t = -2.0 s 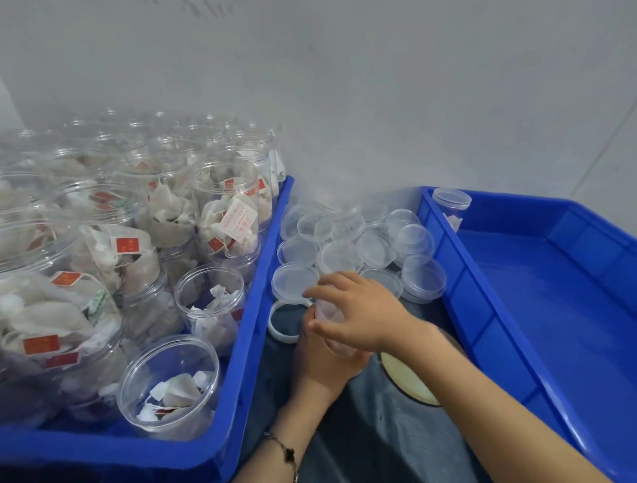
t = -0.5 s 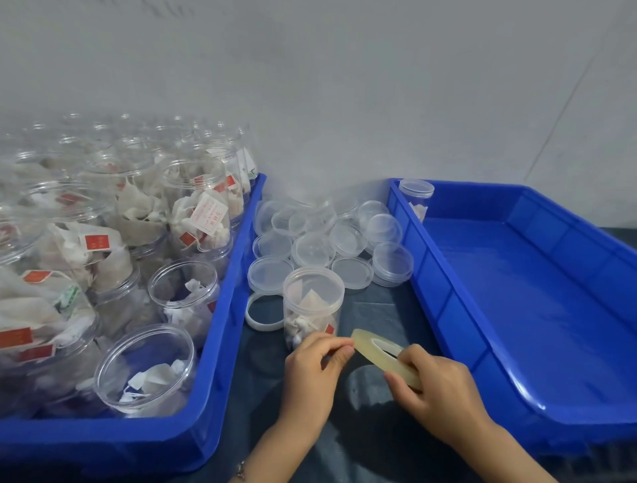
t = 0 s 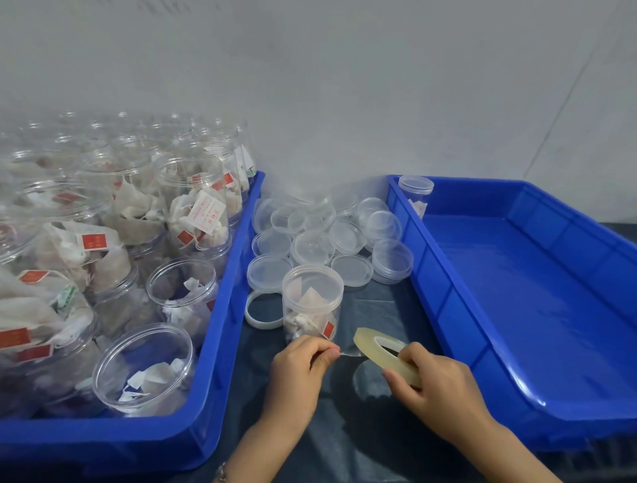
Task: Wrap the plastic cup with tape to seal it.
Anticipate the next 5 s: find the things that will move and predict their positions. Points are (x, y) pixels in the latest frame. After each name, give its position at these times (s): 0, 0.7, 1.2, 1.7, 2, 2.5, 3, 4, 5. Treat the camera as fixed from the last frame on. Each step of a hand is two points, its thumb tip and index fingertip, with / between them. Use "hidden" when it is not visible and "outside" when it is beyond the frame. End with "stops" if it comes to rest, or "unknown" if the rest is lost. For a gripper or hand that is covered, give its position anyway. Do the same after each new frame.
lidded clear plastic cup of tea bags: (312, 308) (312, 308) (312, 308) (312, 308) (312, 308) (312, 308) (312, 308) (312, 308) (320, 333)
roll of clear yellowish tape: (389, 357) (389, 350) (393, 355) (391, 357) (391, 358) (385, 359) (397, 300) (388, 296) (396, 276)
left hand: (335, 350)/(337, 348) (334, 351)/(331, 339) (329, 361)/(337, 367) (344, 364)/(330, 376) (327, 369)/(330, 375) (309, 374)/(316, 388) (317, 319)/(310, 329) (300, 311)/(286, 326) (332, 336)/(310, 308)
right hand: (379, 372)/(398, 366) (375, 374)/(401, 364) (372, 380)/(402, 373) (361, 381)/(376, 362) (365, 385)/(379, 366) (367, 408)/(398, 384) (371, 323)/(410, 333) (360, 321)/(396, 328) (377, 306)/(398, 291)

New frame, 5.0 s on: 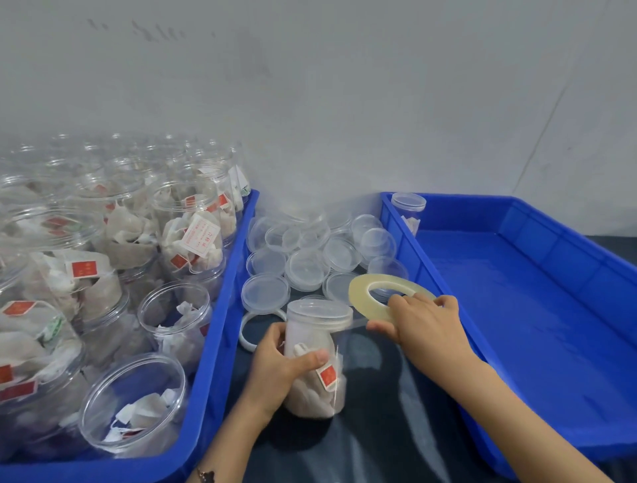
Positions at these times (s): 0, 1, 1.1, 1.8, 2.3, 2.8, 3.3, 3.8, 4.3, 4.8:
lidded clear plastic cup of tea bags: (317, 359) (318, 363) (318, 368) (319, 352) (311, 357) (324, 363) (339, 367) (331, 355) (330, 351) (330, 340)
roll of clear yellowish tape: (392, 299) (376, 323) (374, 327) (373, 329) (368, 315) (364, 290) (361, 302) (355, 316) (374, 339) (393, 327)
left hand: (329, 362)/(306, 331) (298, 316)/(325, 323) (295, 318)/(322, 329) (357, 339)/(279, 285) (331, 324)/(283, 282) (330, 326)/(303, 280) (309, 307)/(299, 279) (335, 320)/(306, 303) (359, 349)/(316, 316) (375, 345)/(343, 294)
right hand: (374, 330)/(394, 312) (358, 350)/(390, 341) (358, 355)/(392, 345) (349, 340)/(390, 341) (406, 307)/(390, 305) (413, 322)/(394, 306) (383, 355)/(382, 296) (377, 374)/(370, 344) (366, 372)/(364, 321) (402, 346)/(397, 349)

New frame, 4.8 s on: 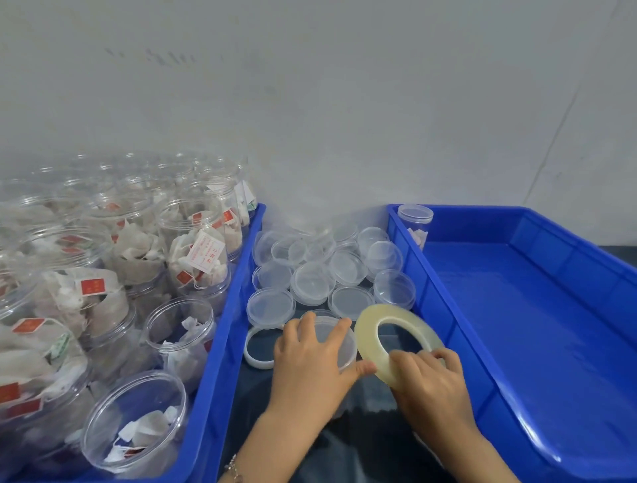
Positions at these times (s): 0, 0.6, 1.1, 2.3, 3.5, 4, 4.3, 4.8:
lidded clear plastic cup of tea bags: (332, 359) (334, 363) (331, 369) (331, 363) (325, 363) (324, 364) (326, 351) (321, 351)
roll of clear yellowish tape: (398, 345) (373, 300) (340, 304) (365, 311) (383, 334) (380, 328) (389, 324) (381, 322)
left hand: (377, 365)/(346, 310) (362, 355)/(350, 309) (361, 367)/(340, 312) (352, 362)/(336, 310) (353, 359)/(332, 320) (357, 350)/(326, 309) (356, 345)/(321, 307) (340, 338)/(310, 304)
right hand: (408, 365)/(402, 367) (396, 337)/(382, 326) (342, 352)/(348, 339) (377, 323)/(371, 317) (350, 369)/(344, 314) (354, 350)/(340, 305) (353, 364)/(343, 340) (336, 313)/(333, 309)

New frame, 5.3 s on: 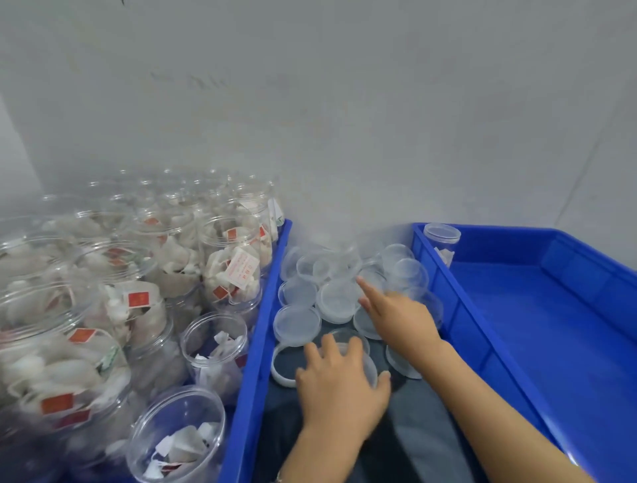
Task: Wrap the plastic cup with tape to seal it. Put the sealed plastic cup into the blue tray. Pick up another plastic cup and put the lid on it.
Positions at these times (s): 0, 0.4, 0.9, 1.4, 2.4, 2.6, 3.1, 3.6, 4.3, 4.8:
lidded clear plastic cup of tea bags: (356, 380) (348, 395) (368, 379) (501, 256) (456, 256) (455, 261) stops
clear plastic cup of tea bags: (230, 263) (230, 263) (230, 263) (230, 263) (230, 263) (230, 263) (230, 263) (230, 263) (243, 240) (342, 312)
left hand: (387, 371)/(356, 340) (348, 348)/(316, 318) (349, 369)/(331, 334) (469, 243)/(463, 226) (468, 269)/(451, 248) (453, 267)/(435, 249) (403, 272)/(404, 271) (273, 318)/(284, 300) (258, 263)/(206, 236) (377, 338)/(333, 304)
right hand: (359, 298)/(358, 272) (370, 368)/(384, 341) (357, 437)/(363, 360) (495, 270)/(495, 264) (452, 276)/(452, 253) (460, 280)/(488, 261) (412, 276)/(409, 267) (287, 326)/(276, 312) (259, 286)/(240, 253) (349, 343)/(345, 328)

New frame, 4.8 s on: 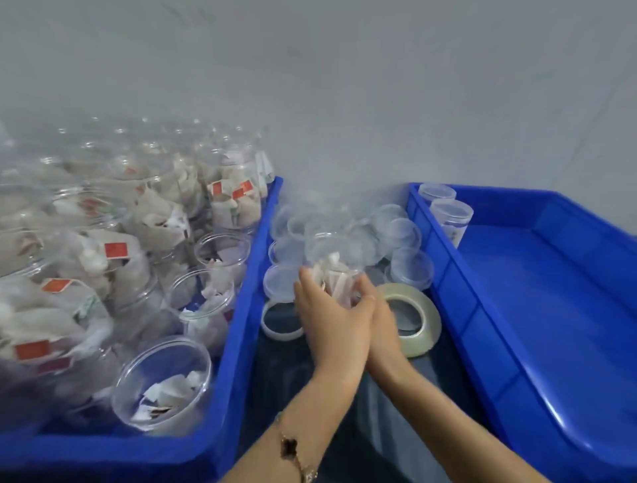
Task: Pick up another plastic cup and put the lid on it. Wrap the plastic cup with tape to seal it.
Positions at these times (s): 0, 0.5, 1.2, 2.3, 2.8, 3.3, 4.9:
clear plastic cup of tea bags: (333, 271) (334, 326) (325, 334) (325, 341) hidden hidden hidden
left hand: (367, 293)/(322, 260) (367, 347)/(304, 307) (358, 349)/(305, 312) (351, 344)/(311, 311) unknown
right hand: (339, 298)/(335, 284) (367, 357)/(353, 325) (334, 333)/(330, 311) (294, 301)/(297, 279) (290, 321)/(289, 301) unknown

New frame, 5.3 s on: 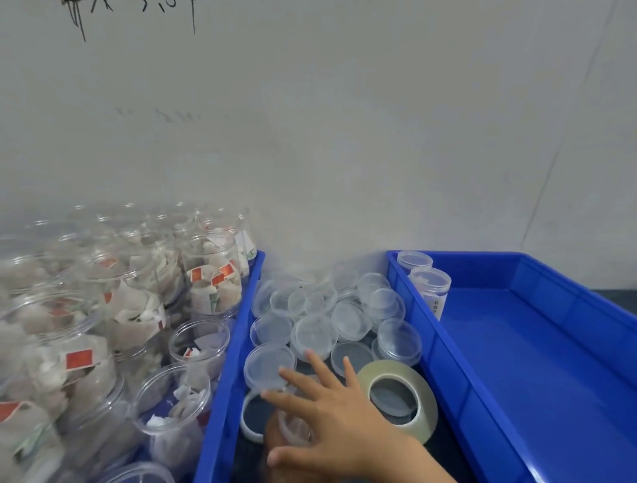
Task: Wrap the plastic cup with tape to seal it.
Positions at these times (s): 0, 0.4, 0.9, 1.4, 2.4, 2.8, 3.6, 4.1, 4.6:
roll of clear yellowish tape: (394, 402) (394, 402) (399, 401) (400, 421) (396, 456) (411, 421) (406, 443) (409, 442) (417, 454)

